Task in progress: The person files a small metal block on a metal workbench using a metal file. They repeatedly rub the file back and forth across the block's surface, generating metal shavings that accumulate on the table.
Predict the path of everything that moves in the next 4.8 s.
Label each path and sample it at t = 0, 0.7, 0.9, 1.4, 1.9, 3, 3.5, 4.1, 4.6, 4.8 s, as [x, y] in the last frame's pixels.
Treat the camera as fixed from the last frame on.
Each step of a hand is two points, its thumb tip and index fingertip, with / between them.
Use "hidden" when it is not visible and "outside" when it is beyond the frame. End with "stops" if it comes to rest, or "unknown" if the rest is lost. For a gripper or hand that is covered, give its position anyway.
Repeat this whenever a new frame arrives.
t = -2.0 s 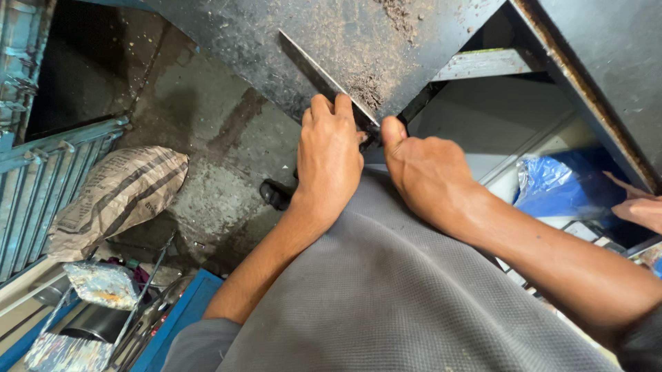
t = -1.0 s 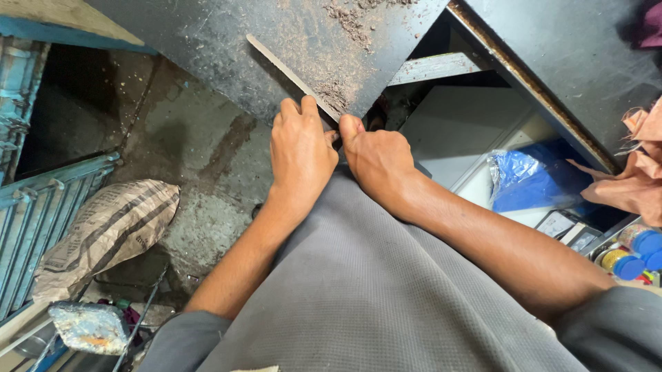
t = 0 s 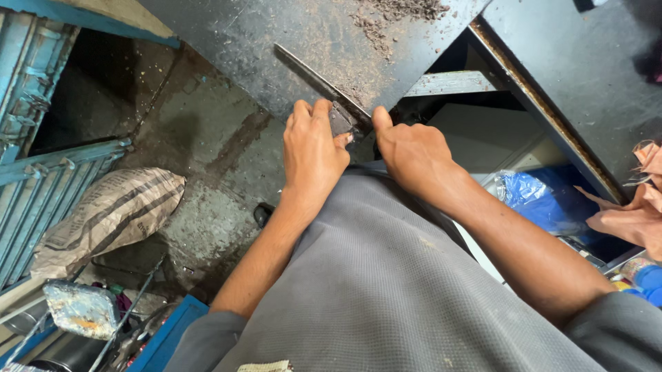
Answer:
long serrated knife: [337, 91] [372, 72] [367, 74] [371, 70] [364, 65] [367, 71] [355, 73] [354, 68] [350, 77] [351, 75]
small dark brown block: [337, 122] [338, 117] [344, 106] [344, 118] [337, 123] [334, 118] [334, 116] [337, 114] [310, 84] [270, 78]
left hand: [344, 136]/[327, 106] [348, 133]/[334, 87] [351, 95]/[349, 67] [350, 83]/[346, 79] [339, 87]/[345, 76] [343, 139]/[324, 97] [344, 134]/[323, 95] [344, 133]/[323, 94] [313, 105]/[301, 68] [281, 98]/[257, 56]
right hand: [395, 141]/[391, 127] [399, 136]/[414, 116] [400, 138]/[411, 120] [411, 138]/[416, 112] [406, 139]/[409, 111] [394, 136]/[413, 112] [395, 125]/[402, 115] [389, 120]/[400, 113] stops

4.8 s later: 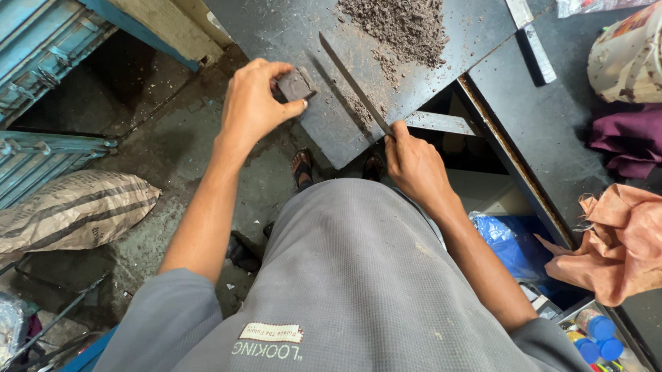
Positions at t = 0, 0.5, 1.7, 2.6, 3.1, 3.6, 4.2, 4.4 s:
long serrated knife: [362, 96] [360, 105] [371, 97] [342, 99] [336, 93] [326, 86] [339, 93] [336, 90]
small dark brown block: [295, 86] [292, 107] [335, 110] stops
left hand: [299, 104]/[288, 67] [300, 124]/[283, 92] [338, 121]/[336, 99] [342, 106]/[332, 105] stops
right hand: [386, 141]/[396, 138] [396, 134]/[401, 129] [391, 147]/[409, 131] [377, 158]/[377, 137] [377, 159]/[376, 139] [365, 137]/[365, 130] [381, 159]/[380, 135] [377, 153]/[376, 134]

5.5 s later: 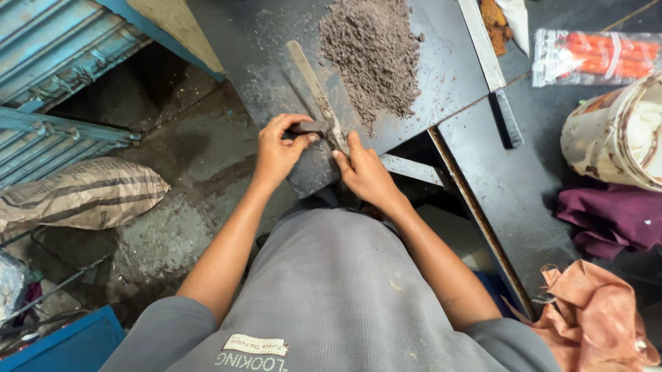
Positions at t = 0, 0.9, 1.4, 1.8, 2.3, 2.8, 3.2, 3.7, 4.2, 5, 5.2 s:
long serrated knife: [323, 106] [342, 107] [328, 105] [324, 112] [326, 116] [325, 115] [324, 103] [321, 104] [325, 111] [328, 117] [327, 116]
small dark brown block: [309, 127] [323, 133] [315, 129] stops
left hand: [315, 136]/[310, 119] [322, 142]/[318, 124] [323, 138]/[317, 117] [327, 125]/[316, 121] [332, 134]/[313, 123] [332, 127]/[314, 122] [331, 126]/[317, 121] [331, 127]/[316, 123] stops
right hand: [335, 154]/[349, 144] [346, 161]/[361, 157] [340, 156]/[353, 148] [338, 165]/[352, 157] [352, 179]/[358, 161] [357, 179]/[357, 160] [348, 166]/[351, 145] [346, 165]/[349, 152] [353, 174]/[355, 157] [343, 176]/[357, 163] [347, 176]/[357, 163]

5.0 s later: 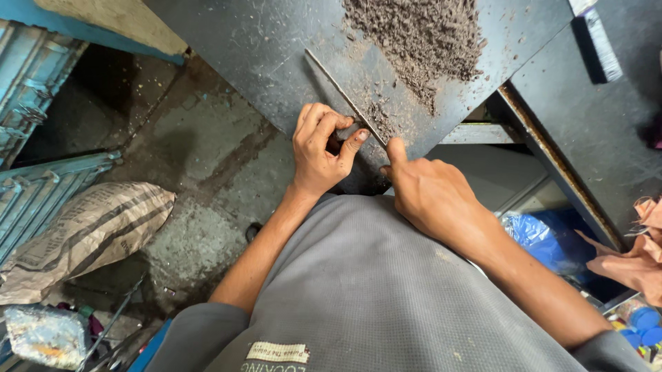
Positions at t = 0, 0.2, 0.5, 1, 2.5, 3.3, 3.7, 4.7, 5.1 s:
long serrated knife: [358, 112] [355, 107] [343, 96] [344, 103] [346, 126] [343, 116] [337, 110] [331, 109] [332, 109]
left hand: [368, 131]/[348, 125] [367, 132]/[347, 123] [365, 133]/[346, 126] [364, 133]/[344, 128] [362, 136]/[336, 133] [362, 138]/[337, 135] [358, 133]/[333, 132] [356, 136]/[331, 136] [356, 135]/[331, 137]
right hand: [390, 179]/[403, 160] [392, 173]/[401, 156] [369, 154]/[384, 141] [384, 170]/[392, 153] [408, 184]/[407, 169] [389, 167]/[400, 154] [390, 175]/[390, 157] [376, 170]/[380, 154] [370, 166]/[383, 153]

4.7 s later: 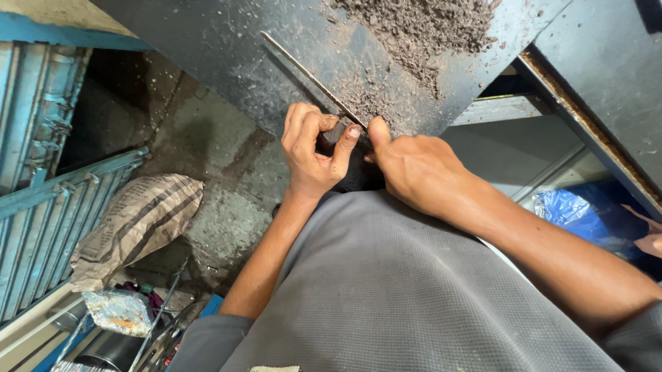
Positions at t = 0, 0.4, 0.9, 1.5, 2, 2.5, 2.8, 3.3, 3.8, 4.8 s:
long serrated knife: [330, 95] [329, 96] [324, 93] [358, 65] [379, 89] [359, 131] [353, 153] [392, 83] [373, 85] [374, 111]
small dark brown block: [337, 130] [337, 129] [337, 131] [319, 111] [277, 111] [246, 135] [244, 136] [251, 135] [286, 122] [343, 132]
left hand: [358, 126]/[330, 127] [358, 124]/[330, 128] [360, 126]/[332, 127] [326, 94]/[309, 103] [272, 89]/[266, 96] [226, 116]/[240, 127] [224, 116]/[237, 128] [234, 115]/[241, 127] [303, 117]/[293, 112] [348, 140]/[347, 114]
right hand: [385, 159]/[389, 141] [378, 156]/[390, 141] [383, 151]/[381, 133] [389, 133]/[409, 110] [419, 133]/[436, 124] [415, 182]/[408, 149] [411, 182]/[402, 164] [446, 118]/[437, 102] [415, 125]/[416, 107] [418, 162]/[431, 152]

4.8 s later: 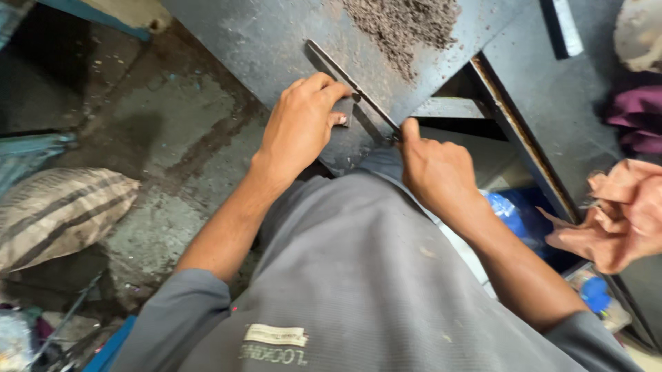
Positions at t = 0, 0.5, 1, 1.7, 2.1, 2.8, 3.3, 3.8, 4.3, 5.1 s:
long serrated knife: [367, 99] [360, 97] [354, 99] [353, 95] [354, 94] [352, 82] [355, 85] [355, 83] [360, 86] [368, 81]
small dark brown block: [342, 110] [350, 122] [349, 126] [349, 122] [348, 121] [354, 111] [356, 109] [357, 117] [354, 113] [350, 101]
left hand: [345, 119]/[349, 93] [344, 116]/[348, 115] [345, 114]/[349, 115] [338, 111]/[349, 108] [338, 111]/[349, 106] [353, 108]/[354, 98] [359, 103]/[351, 97] [363, 106]/[353, 97] [356, 102]/[348, 96] [361, 112]/[347, 80]
right hand: [402, 147]/[413, 139] [404, 155]/[407, 148] [393, 155]/[396, 143] [398, 156]/[395, 138] [401, 159]/[398, 137] [395, 143]/[393, 124] [401, 142]/[399, 125] [400, 145]/[397, 123] [403, 157]/[403, 130] [414, 140]/[413, 105]

